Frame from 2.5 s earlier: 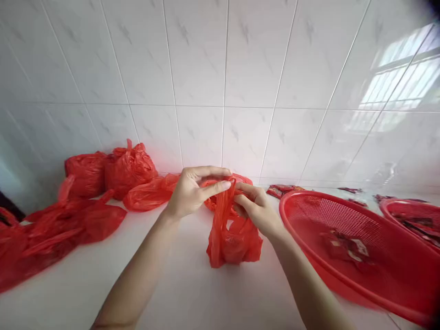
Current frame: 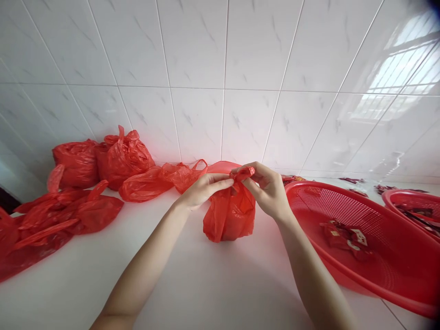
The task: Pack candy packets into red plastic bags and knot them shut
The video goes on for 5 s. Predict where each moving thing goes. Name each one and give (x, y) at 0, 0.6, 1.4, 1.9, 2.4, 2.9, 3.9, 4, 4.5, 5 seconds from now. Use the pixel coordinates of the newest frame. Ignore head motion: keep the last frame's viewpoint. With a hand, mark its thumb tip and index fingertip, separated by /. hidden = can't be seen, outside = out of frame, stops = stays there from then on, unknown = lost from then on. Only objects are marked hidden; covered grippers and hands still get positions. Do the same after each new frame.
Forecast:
filled red plastic bag: (230, 213) (230, 212) (231, 208) (226, 203) (221, 201) (230, 213) (226, 208) (227, 203) stops
left hand: (235, 180)/(240, 189) (227, 173)/(225, 180) (230, 179)/(227, 187) (211, 172)/(209, 178) (199, 167)/(199, 173) (239, 186)/(237, 181) (222, 167)/(219, 165) (225, 171)/(223, 166) (235, 180)/(237, 179) (233, 178)/(234, 179)
right hand: (242, 175)/(238, 178) (237, 187)/(234, 186) (242, 191)/(239, 192) (244, 194)/(249, 201) (242, 190)/(248, 198) (236, 174)/(238, 183) (226, 196)/(222, 192) (228, 193)/(223, 189) (230, 190)/(224, 182) (231, 185)/(227, 186)

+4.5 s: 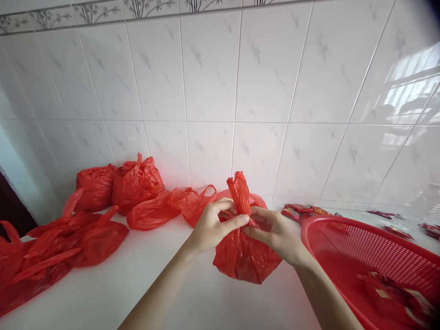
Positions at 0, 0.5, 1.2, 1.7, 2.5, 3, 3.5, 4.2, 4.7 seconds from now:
filled red plastic bag: (245, 246) (243, 248) (241, 240) (241, 247) (236, 248) (245, 256) (95, 223) (64, 236) (68, 245)
left hand: (250, 217)/(251, 215) (247, 214)/(248, 214) (237, 204)/(240, 207) (234, 203)/(230, 211) (245, 210)/(249, 214) (250, 229)/(249, 237) (75, 197)/(73, 199) (93, 252)/(35, 240) (131, 205)/(127, 192)
right hand: (245, 227)/(237, 216) (246, 223)/(241, 221) (253, 219)/(252, 219) (254, 229)/(254, 233) (243, 221)/(244, 222) (247, 216)/(251, 219) (270, 211)/(268, 210) (276, 214)/(272, 213) (278, 216)/(277, 218)

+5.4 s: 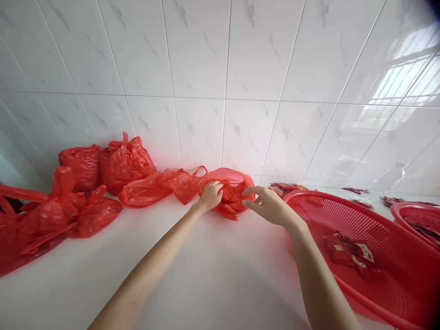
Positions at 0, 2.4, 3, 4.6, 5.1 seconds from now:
thin red plastic bag: (230, 199) (236, 186) (234, 192) (244, 209) (253, 216)
right hand: (245, 200)/(242, 197) (256, 182)/(258, 190) (270, 191)/(271, 192) (262, 187)/(253, 175) (264, 195)/(245, 191)

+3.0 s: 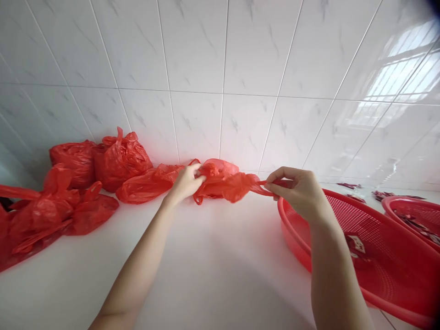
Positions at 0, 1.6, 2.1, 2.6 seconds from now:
thin red plastic bag: (232, 187) (242, 204) (252, 210) (225, 214)
left hand: (207, 178)/(210, 170) (216, 170)/(218, 169) unknown
right hand: (268, 186)/(268, 187) (260, 183)/(251, 171) (262, 189)/(244, 186) (250, 218)/(246, 197)

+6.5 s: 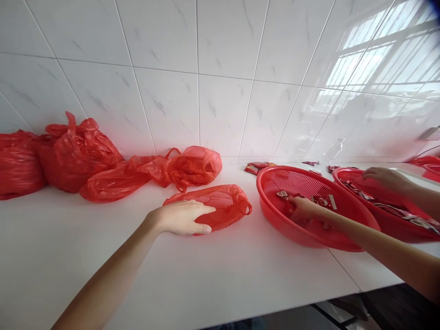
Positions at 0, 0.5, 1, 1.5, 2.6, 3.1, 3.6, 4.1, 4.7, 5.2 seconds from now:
thin red plastic bag: (217, 207) (216, 210) (210, 210) hidden (208, 220) stops
handful of red candy packets: (300, 207) (286, 206) (271, 179) (197, 206) (210, 211) (211, 212) (212, 214) (208, 210) stops
left hand: (209, 229)/(213, 210) (203, 226)/(208, 206) (189, 206)/(191, 193) unknown
right hand: (307, 210)/(310, 201) (275, 213)/(280, 209) (262, 184)/(261, 177) (202, 212)/(204, 202) (218, 213)/(218, 207) (217, 205)/(218, 200) unknown

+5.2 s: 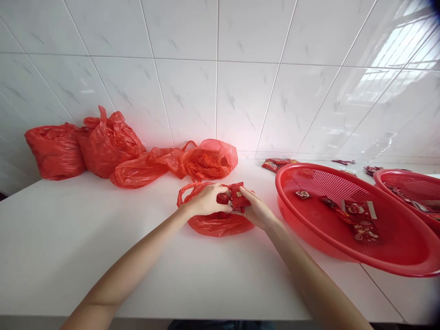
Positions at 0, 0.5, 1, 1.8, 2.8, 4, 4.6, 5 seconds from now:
red candy packet: (238, 193) (240, 191) (243, 192) (245, 191) (247, 190) (251, 189) stops
red candy packet with white label: (223, 197) (220, 191) (226, 192) (228, 191) (229, 190) (226, 188) (229, 189) (230, 190)
left hand: (232, 209)/(230, 204) (229, 197)/(227, 195) (231, 194)/(233, 190) (231, 185)/(233, 186) (229, 181)/(233, 184) (225, 195)/(229, 183) stops
right hand: (239, 187)/(231, 189) (236, 196)/(232, 190) (235, 197)/(235, 191) (237, 195)/(238, 188) (238, 195)/(239, 189) (240, 191)/(241, 188) (238, 194)/(242, 194) (239, 195)/(244, 193)

